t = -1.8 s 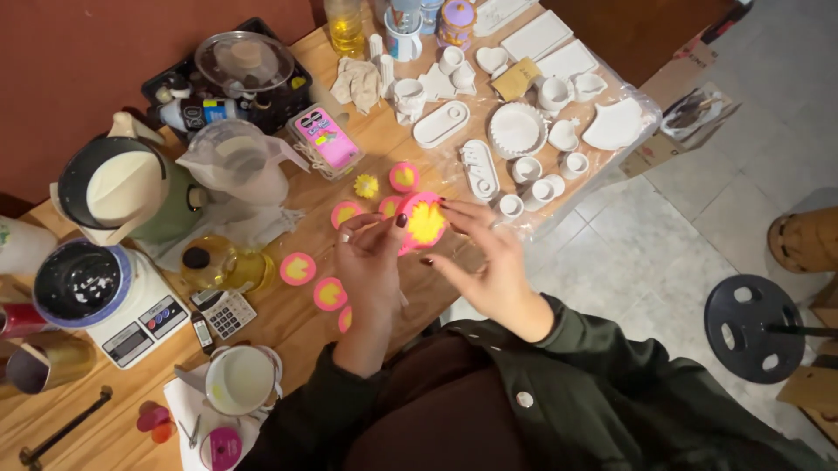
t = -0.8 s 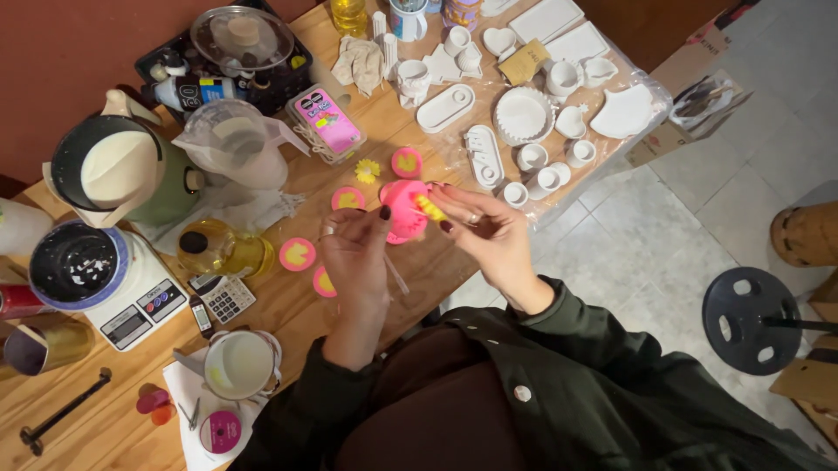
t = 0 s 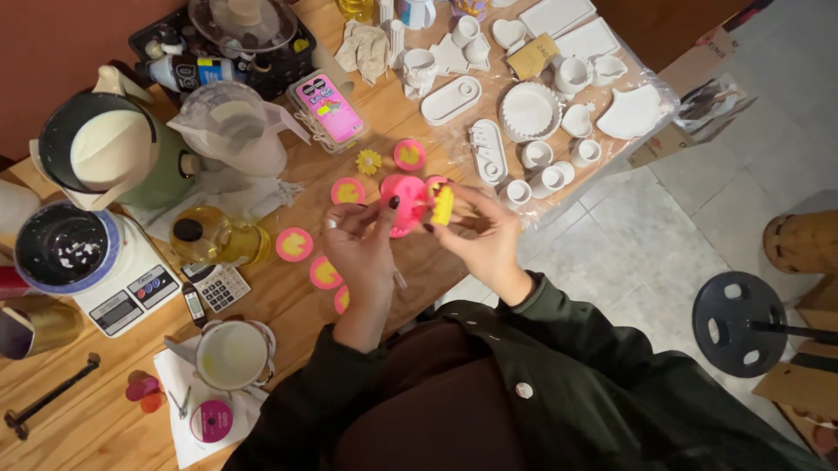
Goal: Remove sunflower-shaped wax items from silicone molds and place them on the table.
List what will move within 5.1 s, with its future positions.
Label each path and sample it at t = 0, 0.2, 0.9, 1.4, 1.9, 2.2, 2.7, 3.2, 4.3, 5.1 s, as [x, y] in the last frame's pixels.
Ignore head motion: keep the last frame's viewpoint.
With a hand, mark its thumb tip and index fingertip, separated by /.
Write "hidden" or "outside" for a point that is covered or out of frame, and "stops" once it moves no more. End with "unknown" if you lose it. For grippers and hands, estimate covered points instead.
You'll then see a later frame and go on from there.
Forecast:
pink silicone mold: [403, 204] [390, 200] [434, 267] [432, 263] [429, 270] stops
yellow wax sunflower: [443, 205] [465, 200] [487, 196] [486, 207] [468, 231] [460, 236] [455, 193] [377, 166] [344, 185] [344, 185]
pink silicone mold: [348, 194] [348, 194] [348, 194] [348, 194] [348, 194] [348, 194] [348, 194] [348, 194] [330, 251] [419, 259]
yellow wax sunflower: [348, 194] [348, 194] [348, 194] [348, 194] [348, 194] [348, 194] [348, 194] [348, 194] [331, 250] [419, 261]
left hand: [389, 202]/[360, 207] [374, 198]/[347, 204] [428, 252]/[425, 249] [429, 244]/[432, 236] [460, 219]/[465, 207] [446, 218]/[442, 216] [282, 226]/[285, 203] [340, 224]/[307, 195] [338, 253]/[292, 228] [384, 279]/[377, 250]
right hand: [434, 226]/[445, 185] [468, 216]/[467, 177] [524, 178]/[460, 195] [522, 184]/[464, 199] [497, 206]/[454, 216] [486, 209]/[444, 224] [471, 181]/[443, 182] [380, 155]/[379, 151] [356, 211]/[351, 215] [431, 270]/[428, 255]

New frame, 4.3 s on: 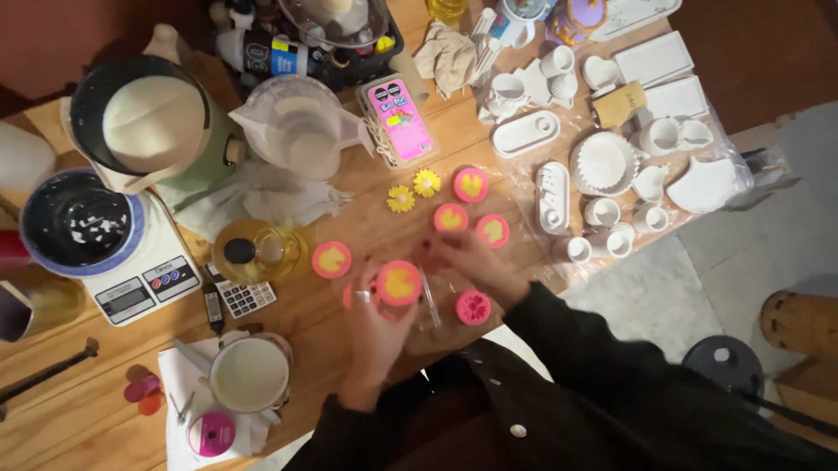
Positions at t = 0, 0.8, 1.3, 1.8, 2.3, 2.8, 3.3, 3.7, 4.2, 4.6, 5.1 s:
pink silicone mold: [398, 284] [516, 332] [538, 338] [541, 326] [545, 336] [544, 337] [544, 313] [510, 281] [498, 298] [502, 307] [515, 320]
yellow wax sunflower: [399, 283] [515, 335] [540, 340] [538, 328] [543, 340] [541, 343] [540, 317] [510, 282] [497, 300] [501, 309] [513, 322]
left hand: [416, 297]/[376, 263] [513, 383]/[507, 344] [541, 396]/[536, 375] [542, 383]/[538, 371] [562, 402]/[563, 404] [558, 394]/[561, 399] [538, 405]/[541, 408] [361, 407]/[354, 390] [267, 373]/[265, 372] [275, 371]/[264, 376] [359, 379]/[356, 352]
right hand: [434, 247]/[425, 247] [549, 368]/[549, 351] [572, 383]/[568, 351] [569, 364]/[570, 346] [568, 368]/[573, 352] [566, 374]/[577, 357] [571, 355]/[575, 340] [521, 312]/[520, 301] [503, 329]/[502, 314] [521, 338]/[519, 327] [540, 355]/[539, 338]

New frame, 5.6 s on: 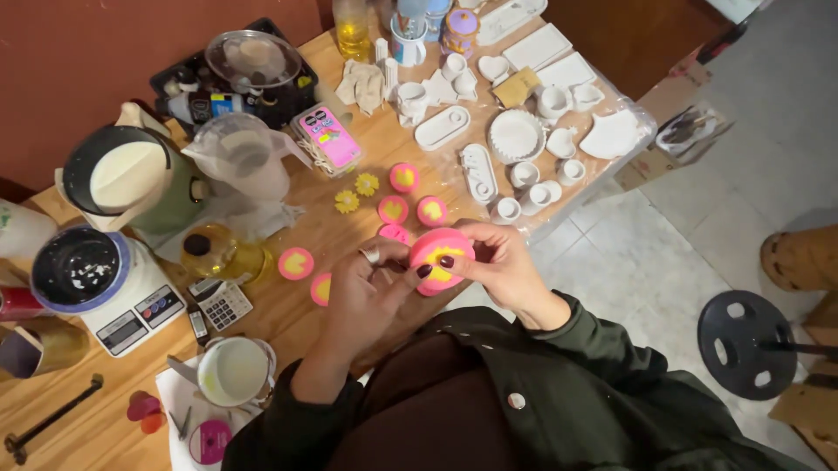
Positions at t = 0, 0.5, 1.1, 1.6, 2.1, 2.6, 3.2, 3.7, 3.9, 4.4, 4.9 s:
pink silicone mold: [441, 258] [435, 259] [434, 265] [429, 278] [418, 242] [421, 262] [413, 236] [414, 257] [413, 255] [419, 266] [419, 270]
yellow wax sunflower: [443, 262] [436, 261] [436, 267] [429, 279] [421, 243] [420, 264] [415, 237] [411, 259] [412, 258] [419, 266] [418, 270]
left hand: [420, 269]/[411, 257] [408, 268]/[414, 259] [419, 268]/[413, 254] [395, 252]/[403, 267] [399, 247]/[397, 246] [394, 248]/[402, 260] [391, 247]/[387, 243] [377, 244]/[392, 251] [375, 242]/[391, 249] [399, 255]/[396, 264] [386, 254]/[395, 273]
right hand: [449, 261]/[441, 242] [447, 260]/[436, 241] [440, 267]/[431, 235] [440, 282]/[425, 247] [425, 247]/[421, 222] [425, 269]/[419, 245] [420, 250]/[414, 224] [418, 273]/[408, 245] [421, 275]/[410, 247] [432, 280]/[415, 255] [436, 283]/[416, 258]

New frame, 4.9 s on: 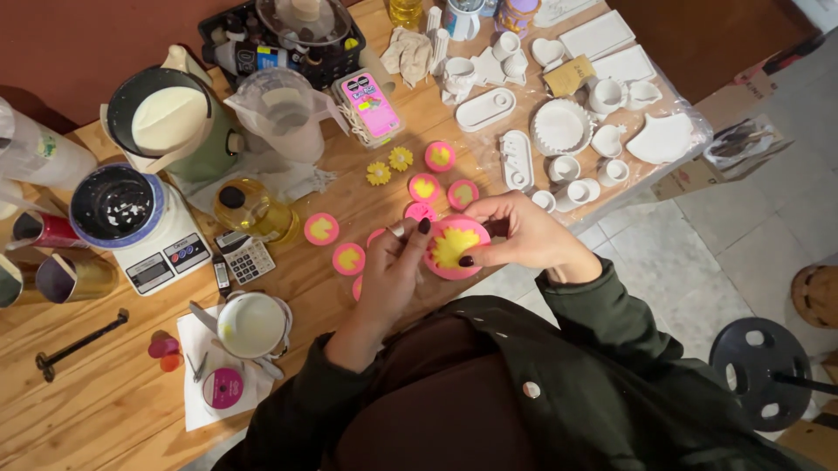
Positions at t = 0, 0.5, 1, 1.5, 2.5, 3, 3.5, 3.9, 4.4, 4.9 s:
pink silicone mold: [456, 247] [444, 233] [455, 253] [450, 210] [446, 211] [448, 242] [445, 216] [444, 243] [442, 214] [446, 244]
yellow wax sunflower: [454, 247] [446, 235] [454, 255] [454, 213] [449, 210] [448, 244] [446, 219] [443, 246] [443, 216] [443, 248]
left hand: [424, 226]/[431, 247] [428, 220]/[424, 223] [424, 226]/[436, 241] [425, 219]/[426, 214] [412, 219]/[415, 216] [412, 216]/[430, 221] [408, 219]/[418, 218] [409, 216]/[425, 225] [401, 216]/[414, 212] [410, 222]/[426, 224]
right hand: [470, 263]/[454, 234] [457, 243]/[452, 218] [475, 264]/[462, 236] [450, 225]/[448, 199] [454, 227]/[452, 194] [464, 260]/[455, 228] [462, 231]/[458, 199] [464, 257]/[454, 226] [463, 221]/[455, 200] [465, 259]/[454, 237]

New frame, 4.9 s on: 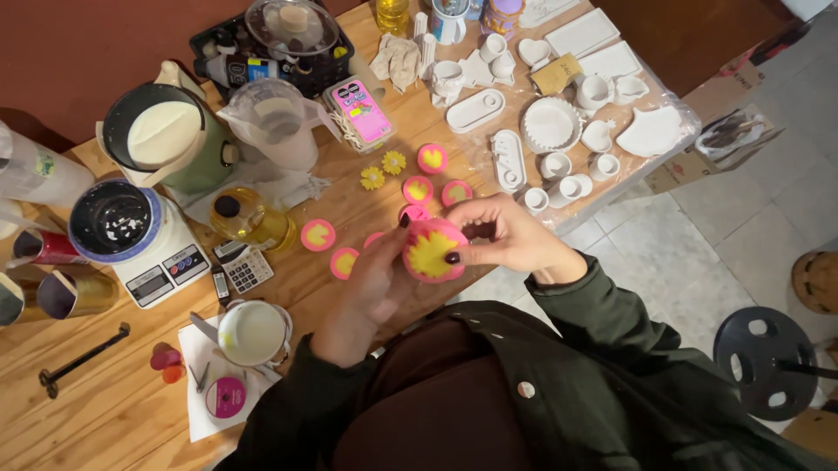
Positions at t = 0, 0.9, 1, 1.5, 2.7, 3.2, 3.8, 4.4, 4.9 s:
pink silicone mold: [435, 250] [439, 255] [441, 257] [433, 241] [396, 217] [367, 229] [317, 295] [326, 299] [382, 277]
yellow wax sunflower: [432, 254] [439, 259] [441, 261] [431, 247] [404, 223] [404, 199] [351, 200] [343, 200] [343, 200]
left hand: [399, 230]/[415, 232] [407, 234]/[421, 234] [408, 233]/[423, 232] [402, 230]/[413, 222] [380, 228]/[385, 222] [350, 230]/[351, 228] [294, 303]/[302, 308] [301, 304]/[310, 304] [360, 276]/[364, 273]
right hand: [454, 264]/[442, 243] [462, 268]/[448, 240] [465, 270]/[446, 242] [459, 241]/[449, 226] [398, 238]/[407, 200] [412, 217]/[411, 187] [361, 192]/[359, 197] [366, 194]/[365, 189] [428, 268]/[426, 234]

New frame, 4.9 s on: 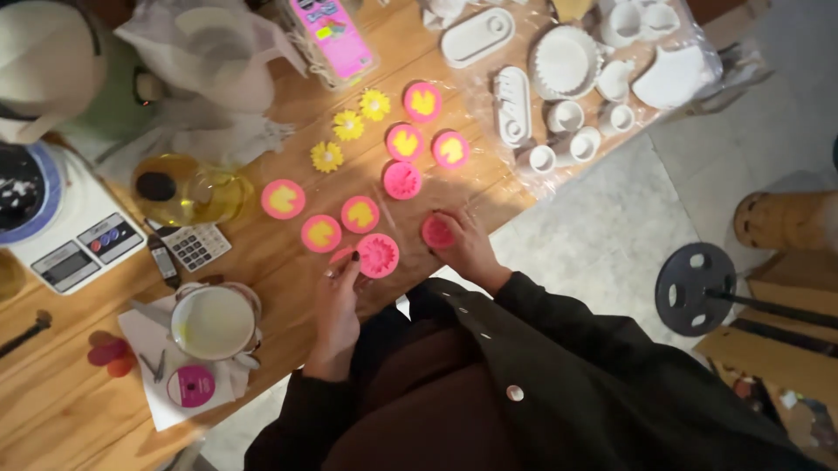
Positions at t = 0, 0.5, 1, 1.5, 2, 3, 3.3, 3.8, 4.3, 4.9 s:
pink silicone mold: [439, 232] [465, 205] [470, 218] hidden hidden hidden hidden hidden hidden hidden
pink silicone mold: [376, 255] [430, 231] stops
pink silicone mold: [450, 149] [450, 149] [446, 165] [457, 217] [469, 234] [462, 236] [459, 244] [467, 218] [464, 245] [472, 224]
yellow wax sunflower: [450, 149] [450, 149] [446, 165] [457, 220] [470, 239] [462, 239] [457, 246] [466, 221] [460, 246] [471, 228]
left hand: [353, 259]/[356, 251] [424, 221]/[418, 216] [396, 231]/[398, 232] [456, 264]/[451, 245] [468, 288]/[463, 270] [468, 279]/[459, 264] [456, 273]/[460, 266] [454, 263]/[454, 261] [461, 264]/[464, 264] [480, 272]/[469, 259]
right hand: [433, 251]/[435, 215] [454, 194]/[477, 151] [443, 191]/[464, 150] [499, 252]/[490, 224] [498, 274]/[492, 253] [496, 274]/[488, 250] [492, 285]/[483, 257] [499, 263]/[488, 237] [498, 289]/[487, 259] [501, 267]/[492, 236]

